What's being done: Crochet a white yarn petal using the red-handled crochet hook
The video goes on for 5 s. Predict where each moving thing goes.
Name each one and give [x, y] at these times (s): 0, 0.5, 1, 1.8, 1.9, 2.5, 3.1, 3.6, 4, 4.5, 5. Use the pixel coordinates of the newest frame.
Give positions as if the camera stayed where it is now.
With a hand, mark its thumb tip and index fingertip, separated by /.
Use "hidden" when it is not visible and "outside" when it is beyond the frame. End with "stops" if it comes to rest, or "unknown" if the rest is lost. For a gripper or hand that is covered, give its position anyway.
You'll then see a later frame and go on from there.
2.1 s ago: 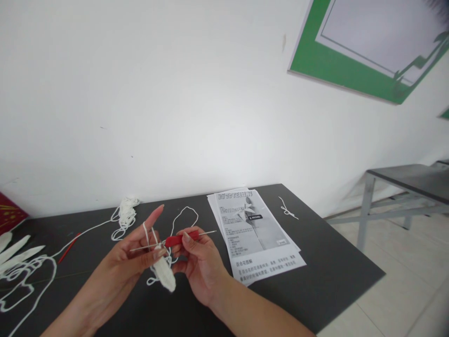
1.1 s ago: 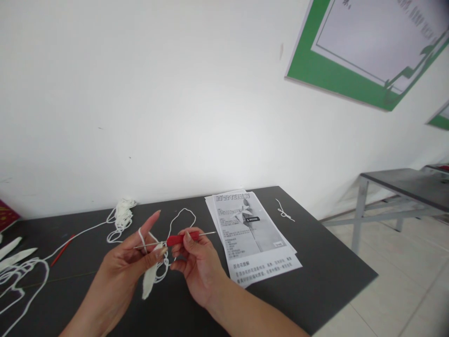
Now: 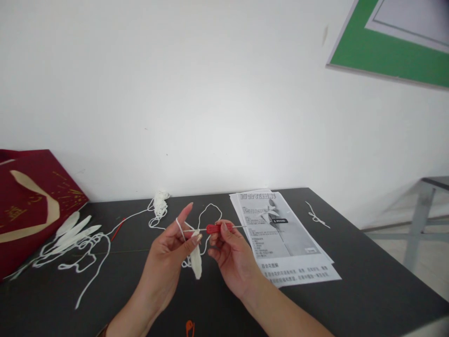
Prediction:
red-handled crochet hook: [217, 228] [219, 228] [217, 228] [219, 227] [220, 227] [221, 227] [220, 225] [221, 225] [222, 227] [226, 225] [233, 227]
left hand: [200, 231]/[190, 205] [199, 234]/[188, 207] [196, 234]/[182, 204] [198, 235]/[185, 204] [199, 235]/[190, 206] [197, 236]/[181, 203] [195, 234]/[187, 207] [193, 233]/[194, 216] [194, 234]/[171, 200] stops
right hand: [222, 223]/[219, 223] [225, 222]/[220, 222] [222, 224]/[218, 224] [225, 221]/[220, 221] [224, 221]/[221, 222] [224, 222]/[221, 222] [226, 220]/[222, 221] [226, 220]/[223, 221] [226, 221]/[223, 221] [231, 218]/[227, 222] [236, 222]/[231, 226]

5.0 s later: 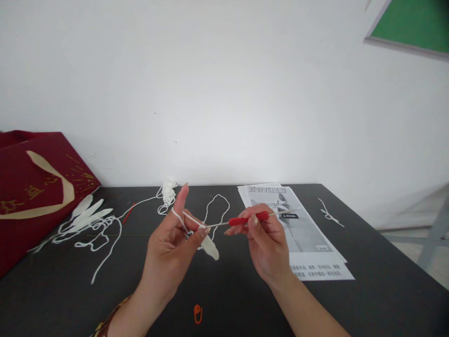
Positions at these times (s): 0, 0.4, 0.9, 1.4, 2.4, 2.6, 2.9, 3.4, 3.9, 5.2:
red-handled crochet hook: [248, 219] [249, 222] [240, 254] [243, 231] [247, 223] [246, 227] [247, 232] [245, 235] [239, 253] [244, 232]
white crocheted yarn petal: [208, 245] [208, 242] [204, 237] [205, 237] [209, 244] [208, 244] [209, 245] [208, 244] [211, 245] [208, 237]
left hand: [207, 224]/[184, 186] [207, 224]/[186, 189] [201, 223]/[191, 193] [204, 227]/[212, 197] [207, 221]/[193, 191] [205, 222]/[193, 192] [205, 223]/[194, 191] [206, 221]/[194, 192] [208, 221]/[194, 192] [203, 221]/[180, 188]
right hand: [251, 214]/[245, 218] [251, 220]/[245, 222] [234, 252]/[222, 243] [239, 228]/[233, 232] [247, 221]/[242, 224] [245, 225]/[239, 227] [245, 231]/[238, 229] [243, 236]/[237, 232] [235, 252]/[225, 247] [237, 232]/[233, 229]

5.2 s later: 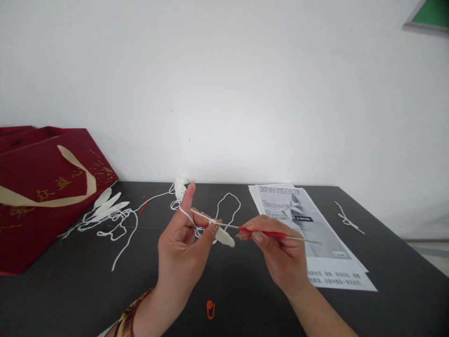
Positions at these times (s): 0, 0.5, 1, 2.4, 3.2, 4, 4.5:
red-handled crochet hook: [262, 233] [267, 233] [273, 219] [248, 223] [250, 229] [252, 231] [260, 222]
white crocheted yarn petal: [223, 236] [223, 234] [235, 250] [238, 254] [237, 241] [241, 246] [247, 251]
left hand: [218, 219]/[196, 185] [219, 225]/[204, 191] [234, 233]/[225, 239] [230, 230]/[212, 193] [233, 232]/[209, 190] [234, 243]/[207, 188] [234, 235]/[208, 186]
right hand: [254, 233]/[250, 229] [255, 231]/[258, 226] [270, 209]/[268, 222] [253, 213]/[250, 217] [239, 230]/[238, 224] [244, 234]/[244, 231] [255, 220]/[253, 225]

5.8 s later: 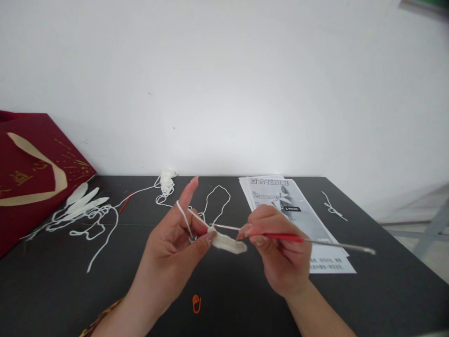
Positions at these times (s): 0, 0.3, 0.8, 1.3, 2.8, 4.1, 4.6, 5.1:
red-handled crochet hook: [274, 237] [273, 238] [263, 217] [272, 249] [281, 270] [251, 288] [251, 274] [242, 283]
white crocheted yarn petal: [227, 242] [230, 240] [234, 247] [228, 241] [225, 249] [217, 234] [213, 226] [216, 230]
left hand: [215, 228]/[193, 181] [214, 224]/[192, 179] [215, 228]/[193, 178] [213, 221]/[192, 177] [214, 227]/[190, 180] [208, 219]/[184, 182] [202, 225]/[190, 188] [204, 215]/[180, 180]
right hand: [249, 233]/[244, 232] [252, 231]/[248, 231] [255, 213]/[253, 217] [243, 240]/[239, 234] [256, 262]/[241, 256] [233, 269]/[222, 259] [236, 255]/[222, 248] [228, 265]/[217, 255]

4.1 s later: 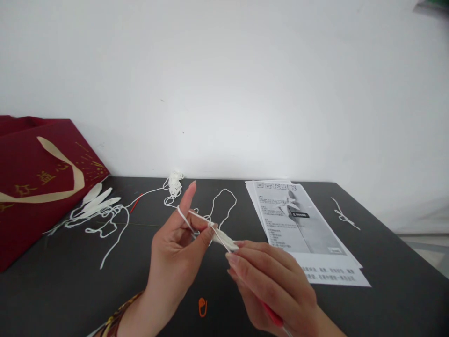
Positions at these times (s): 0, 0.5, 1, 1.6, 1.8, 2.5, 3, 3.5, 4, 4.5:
red-handled crochet hook: [258, 296] [258, 282] [249, 290] [234, 281] [231, 275] [257, 247] [250, 275] [259, 267] [250, 240] [248, 234]
white crocheted yarn petal: [224, 239] [220, 230] [222, 235] [215, 225] [215, 226] [216, 227] [220, 229] [224, 234] [231, 246] [231, 242]
left hand: [215, 223]/[192, 186] [209, 228]/[199, 192] [212, 219]/[189, 184] [205, 225]/[185, 191] [204, 223]/[186, 190] [206, 224]/[186, 191] [210, 219]/[188, 183] [215, 217]/[198, 183] [224, 227]/[198, 182] [198, 196]/[209, 187]
right hand: [240, 275]/[230, 264] [242, 261]/[230, 253] [234, 270]/[224, 260] [230, 274]/[216, 261] [230, 278]/[214, 264] [238, 239]/[234, 234] [235, 257]/[224, 251] [244, 253]/[236, 248] [235, 236]/[228, 230] [232, 237]/[227, 230]

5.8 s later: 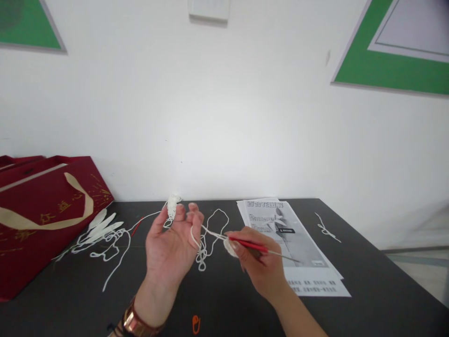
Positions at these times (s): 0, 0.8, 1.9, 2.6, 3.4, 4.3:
red-handled crochet hook: [248, 245] [247, 269] [247, 246] [264, 241] [270, 266] [245, 277]
white crocheted yarn petal: [230, 246] [230, 245] [228, 248] [231, 264] [229, 255] [221, 238]
left hand: [173, 205]/[186, 206] [220, 230]/[227, 215] [220, 236]/[214, 209] [226, 245]/[221, 212] [223, 243]/[216, 212] [213, 235]/[207, 217]
right hand: [232, 244]/[225, 238] [237, 254]/[231, 240] [238, 248]/[234, 238] [256, 243]/[246, 244] [250, 262]/[239, 254] [232, 267]/[224, 254]

